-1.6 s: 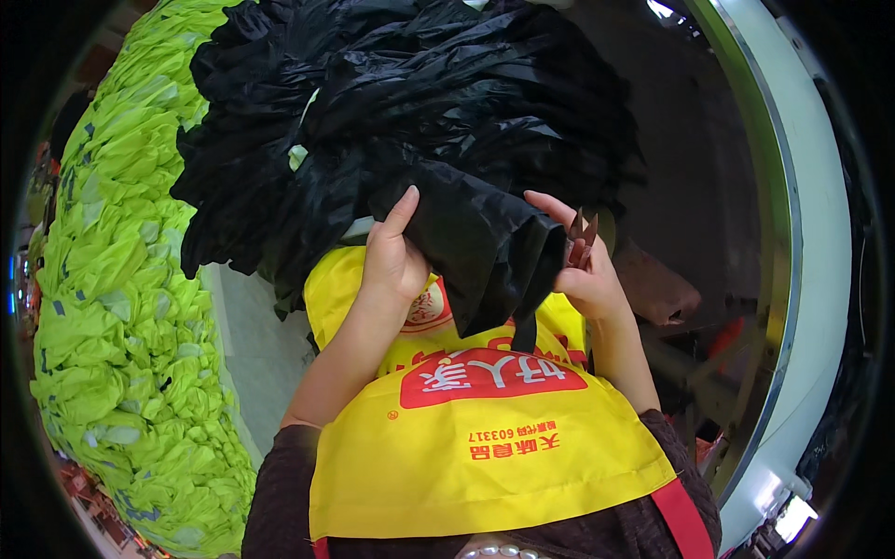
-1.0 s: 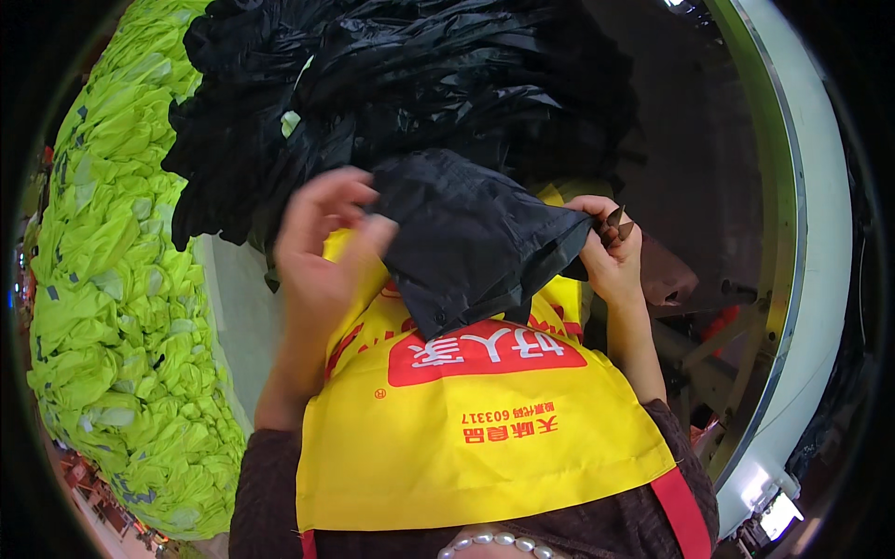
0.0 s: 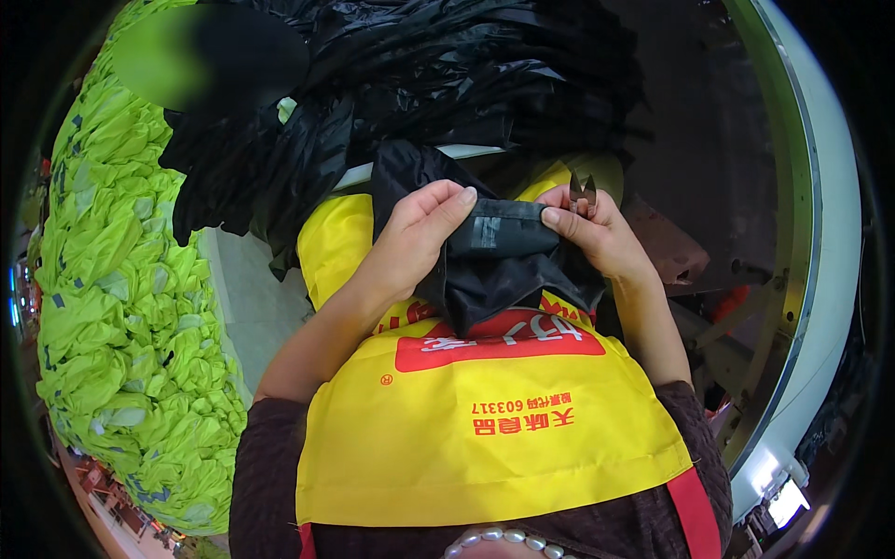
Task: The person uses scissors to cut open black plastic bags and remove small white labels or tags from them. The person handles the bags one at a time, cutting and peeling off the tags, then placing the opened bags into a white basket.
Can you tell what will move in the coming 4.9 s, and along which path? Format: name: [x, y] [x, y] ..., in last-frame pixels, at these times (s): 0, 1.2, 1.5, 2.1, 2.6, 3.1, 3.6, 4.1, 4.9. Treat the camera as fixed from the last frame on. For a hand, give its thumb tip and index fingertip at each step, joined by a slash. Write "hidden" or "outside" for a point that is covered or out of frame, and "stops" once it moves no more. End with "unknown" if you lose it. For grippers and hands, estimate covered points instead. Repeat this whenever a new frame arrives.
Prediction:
small thread scissors: [582, 196] [558, 228] [536, 219] [493, 205] [575, 195] [534, 223] [530, 224] [575, 105] [583, 135]
black fabric piece: [489, 252] [485, 262] [477, 264] [427, 262] [461, 267] [468, 268] [474, 266] [437, 249] [211, 151]
left hand: [471, 195]/[483, 206] [494, 224]/[502, 227] [482, 250]/[484, 242] [418, 225]/[430, 218] [469, 227]/[479, 221] [471, 215]/[486, 215] [476, 211]/[490, 212] [364, 215]/[374, 198] [233, 126]/[226, 120]
right hand: [545, 218]/[533, 217] [514, 234]/[521, 217] [503, 242]/[512, 235] [449, 226]/[460, 213] [565, 203]/[545, 191] [540, 238]/[537, 209] [536, 234]/[534, 205] [577, 121]/[559, 121] [565, 140]/[559, 141]

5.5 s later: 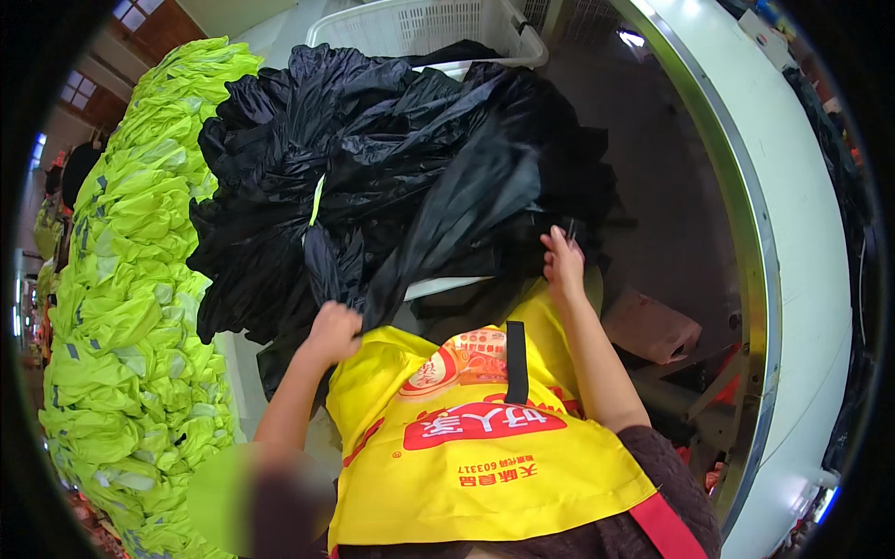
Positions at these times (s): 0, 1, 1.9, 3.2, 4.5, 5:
small thread scissors: [571, 232] [589, 210] [609, 258] [593, 297] hidden [571, 257]
black fabric piece: [454, 210] [545, 281] [511, 286] [491, 326] [530, 280] [500, 320]
left hand: [360, 340]/[359, 329] [472, 329]/[496, 318] [453, 304]/[465, 273] [441, 245]/[454, 260] [484, 302]/[494, 293] [446, 329]/[438, 317]
right hand: [555, 229]/[552, 232] [581, 200]/[559, 207] [588, 275]/[585, 271] [568, 321]/[572, 318] [541, 354]/[538, 350] [549, 287]/[560, 285]

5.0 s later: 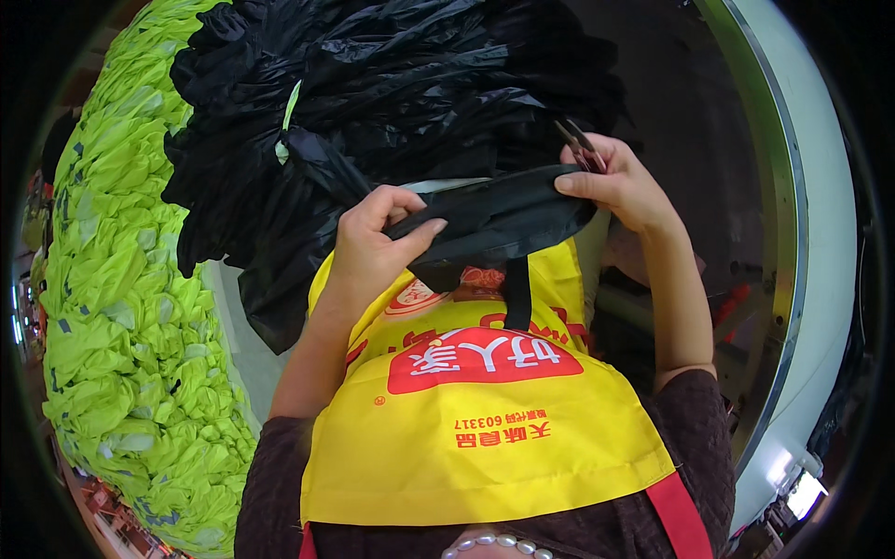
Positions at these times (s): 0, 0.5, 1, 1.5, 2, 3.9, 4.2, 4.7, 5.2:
small thread scissors: [582, 148] [546, 244] [588, 201] [564, 236] [501, 234] [557, 103] [570, 122] [594, 160] [560, 113]
black fabric piece: [496, 217] [443, 244] [458, 245] [468, 273] [481, 292] [201, 327] [220, 215] hidden hidden
black fabric piece: hidden hidden hidden hidden hidden hidden [441, 130] [476, 105] [454, 134]
left hand: [432, 228]/[423, 213] [364, 198]/[368, 182] [378, 214]/[392, 218] [420, 240]/[431, 236] [464, 271]/[476, 263] [192, 411]/[194, 421] [202, 274]/[199, 269] [410, 146]/[415, 126] [372, 257]/[377, 243]
right hand: [555, 181]/[569, 181] [514, 268]/[522, 263] [565, 203]/[572, 219] [523, 240]/[523, 213] [485, 262]/[494, 259] [546, 108]/[549, 112] [506, 117]/[506, 120] [577, 160]/[565, 161] [538, 113]/[545, 121]

